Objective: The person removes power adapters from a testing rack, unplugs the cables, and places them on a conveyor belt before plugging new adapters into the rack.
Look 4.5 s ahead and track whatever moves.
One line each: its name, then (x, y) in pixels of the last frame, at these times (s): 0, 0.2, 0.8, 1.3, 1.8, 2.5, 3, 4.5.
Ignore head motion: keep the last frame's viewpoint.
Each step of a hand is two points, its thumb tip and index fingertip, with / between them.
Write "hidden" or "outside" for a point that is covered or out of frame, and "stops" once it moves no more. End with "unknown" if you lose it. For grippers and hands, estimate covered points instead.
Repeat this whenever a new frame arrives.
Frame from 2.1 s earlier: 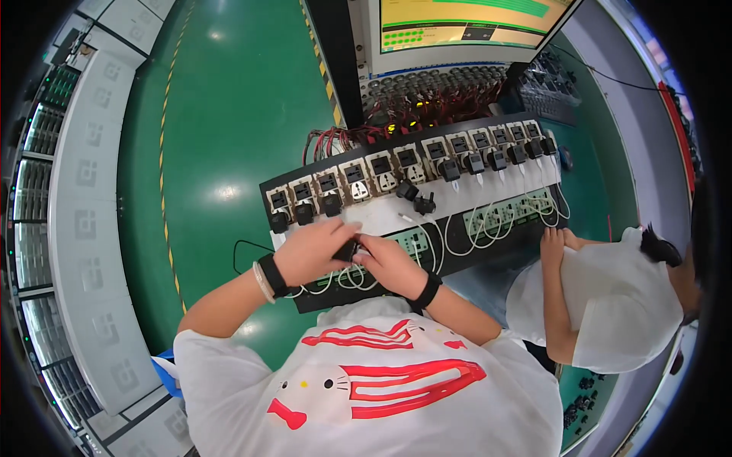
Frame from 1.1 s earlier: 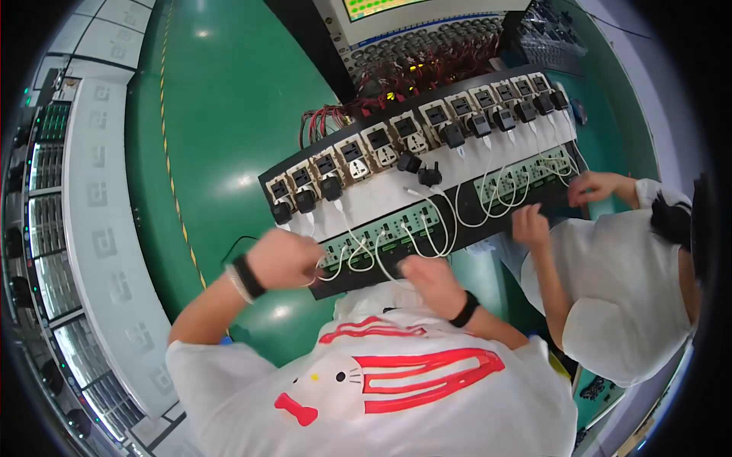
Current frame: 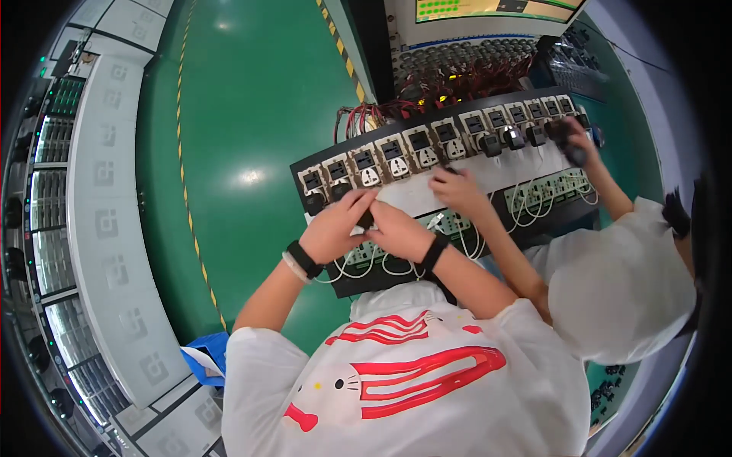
black power adapter: (365, 217) (373, 243) (393, 301) (394, 190) (433, 193) (433, 193) hidden hidden
black power adapter: (341, 193) (341, 193) (341, 193) hidden hidden (380, 255) (381, 285) (399, 192)
black power adapter: (315, 203) (315, 203) (315, 203) (315, 203) (315, 203) (315, 203) (315, 203) (350, 240)
white USB cable: hidden hidden (322, 224) (322, 224) (322, 224) (322, 224) (322, 224) (370, 229)
white USB cable: (349, 211) (349, 211) (349, 211) hidden hidden (392, 250) (391, 276) hidden
white USB cable: (398, 230) (395, 246) (419, 292) (426, 231) hidden hidden hidden hidden
left hand: (366, 235)/(373, 191) (371, 259)/(380, 223) (383, 308)/(386, 290) (392, 199)/(387, 174) (353, 175)/(345, 156) (376, 268)/(377, 244) (377, 290)/(372, 273) (350, 246)/(345, 219)
right hand: (370, 233)/(369, 207) (388, 258)/(390, 241) (396, 303)/(401, 299) (419, 232)/(420, 234) (341, 209)/(351, 190) (384, 256)/(388, 246) (390, 279)/(391, 274) (356, 239)/(361, 241)

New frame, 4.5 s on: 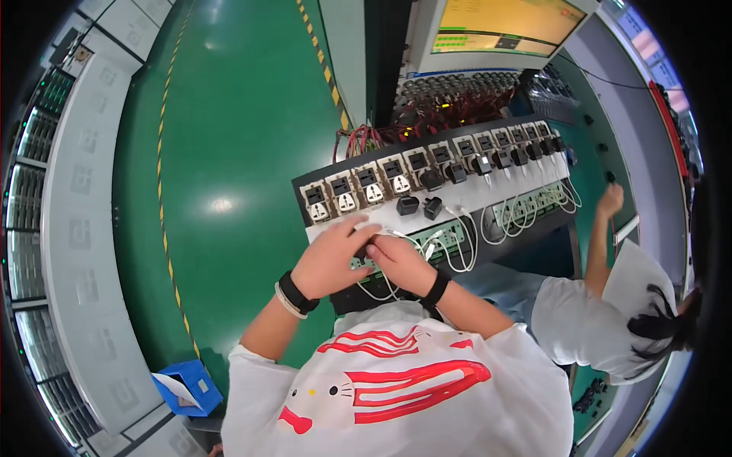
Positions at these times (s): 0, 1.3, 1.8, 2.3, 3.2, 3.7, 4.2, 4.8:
black power adapter: (365, 248) (175, 247) (301, 273) (346, 304) (574, 350) (604, 210) hidden hidden
left hand: (366, 253)/(362, 226) (188, 255)/(180, 252) (317, 274)/(308, 272) (355, 308)/(354, 300) (570, 331)/(568, 341) (605, 202)/(605, 202) (591, 156)/(587, 147) (626, 200)/(633, 181)
right hand: (370, 247)/(371, 250) (386, 238)/(389, 236) (391, 219)/(404, 201) (397, 322)/(406, 292) (572, 356)/(581, 348) (594, 359)/(591, 359) (585, 372)/(580, 374) (550, 407)/(546, 409)

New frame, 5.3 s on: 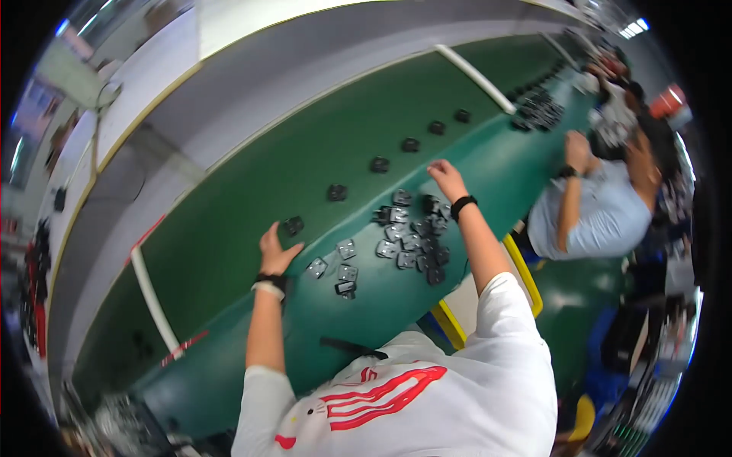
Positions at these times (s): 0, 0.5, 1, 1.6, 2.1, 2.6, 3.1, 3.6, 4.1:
bunch of black power adapters: (293, 226) (332, 198) (280, 235) outside outside outside outside outside outside
black power adapter: (336, 193) (365, 158) (369, 151) (312, 456) outside outside outside outside outside
left hand: (300, 248)/(276, 223) (341, 211)/(327, 190) (295, 234)/(274, 230) outside/(358, 450) outside outside outside outside outside
right hand: (427, 169)/(430, 166) (363, 192)/(368, 169) (371, 162)/(372, 155) (319, 395)/(304, 397) outside outside outside outside outside

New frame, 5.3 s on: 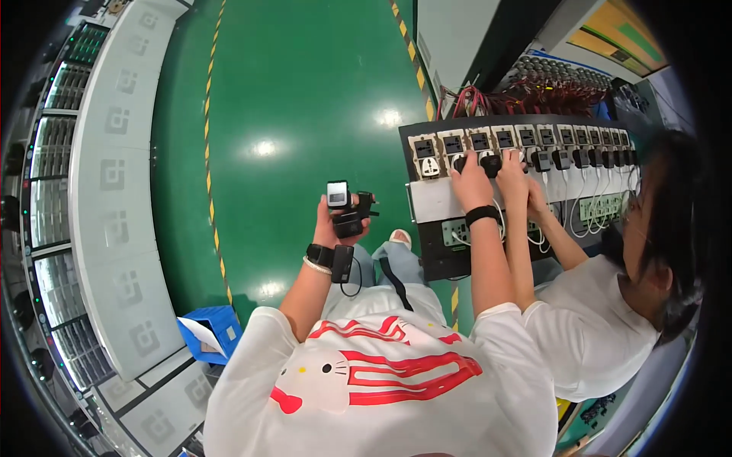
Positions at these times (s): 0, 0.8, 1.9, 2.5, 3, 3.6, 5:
bunch of black power adapters: (348, 210) (408, 221) (456, 143) stops
black power adapter: (337, 194) (419, 204) (438, 174) (430, 167) (434, 175) stops
white USB cable: (463, 211) (463, 211) (463, 211) (463, 211) (463, 211) (480, 203) (430, 195)
left hand: (318, 194)/(354, 201) (409, 200)/(420, 207) (447, 154)/(451, 139) (429, 147)/(436, 141) (421, 167)/(416, 165) (424, 169)/(415, 166) (425, 173)/(419, 160)
right hand: (454, 170)/(470, 155) (427, 218)/(425, 205) (424, 188)/(446, 175) (426, 190)/(447, 170) (454, 271)/(452, 264) (471, 213)/(470, 216) (430, 195)/(418, 203)

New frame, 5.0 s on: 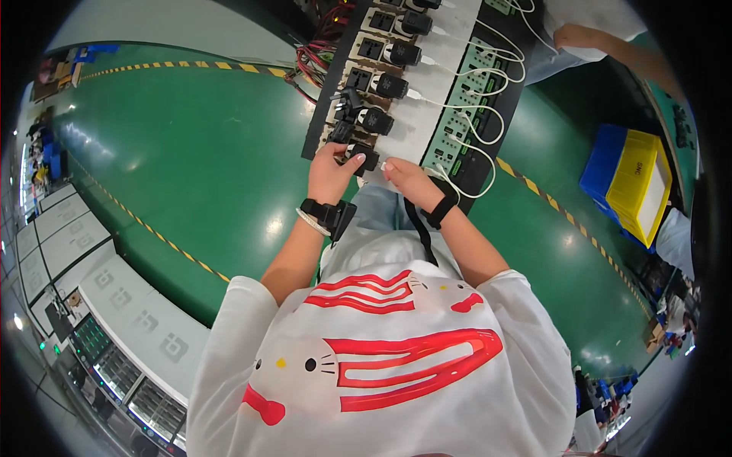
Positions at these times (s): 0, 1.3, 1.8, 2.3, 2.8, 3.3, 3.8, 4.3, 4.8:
bunch of black power adapters: (344, 114) hidden hidden hidden hidden hidden hidden (351, 114) (337, 87)
white USB cable: hidden (496, 218) (401, 131) (402, 130) (401, 131) (401, 135) (398, 129) (409, 127) (409, 127)
left hand: (362, 158)/(346, 152) (373, 122)/(364, 103) (370, 122)/(362, 109) (372, 125)/(362, 110) (372, 125)/(362, 112) (372, 127)/(363, 112) (372, 123)/(363, 111) (349, 137)/(357, 95) (336, 98)/(336, 74)
right hand: (385, 165)/(387, 180) (501, 206)/(488, 200) (404, 130)/(404, 133) (404, 132)/(404, 135) (404, 134)/(404, 139) (403, 136)/(400, 142) (395, 127)/(397, 131) (480, 181)/(483, 174) (473, 122)/(481, 127)

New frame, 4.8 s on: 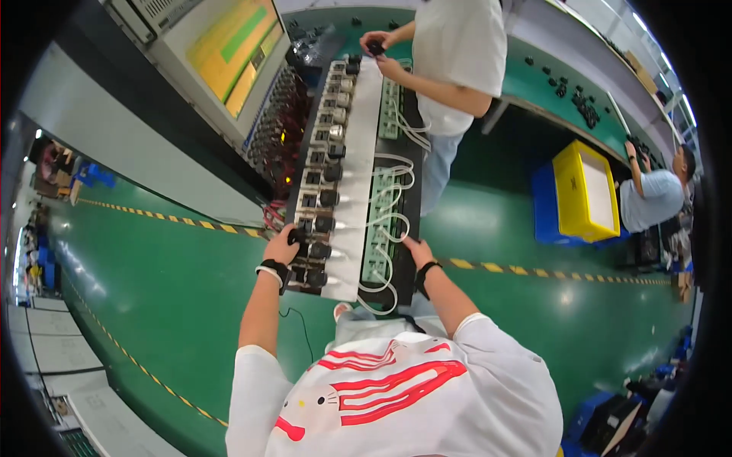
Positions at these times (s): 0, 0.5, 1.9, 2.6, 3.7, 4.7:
bunch of black power adapters: (296, 236) (395, 294) (379, 191) (397, 200) (407, 217) (350, 203)
black power adapter: hidden hidden (354, 129) (371, 122) (350, 132) (336, 129)
left hand: (296, 245)/(294, 226) (405, 304)/(391, 284) (383, 183)/(373, 179) (402, 192)/(391, 193) (411, 207)/(404, 207) (349, 203)/(341, 199)
right hand: (402, 235)/(414, 238) (393, 249)/(409, 238) (357, 132)/(354, 129) (369, 129)/(359, 131) (348, 142)/(346, 139) (364, 178)/(337, 171)

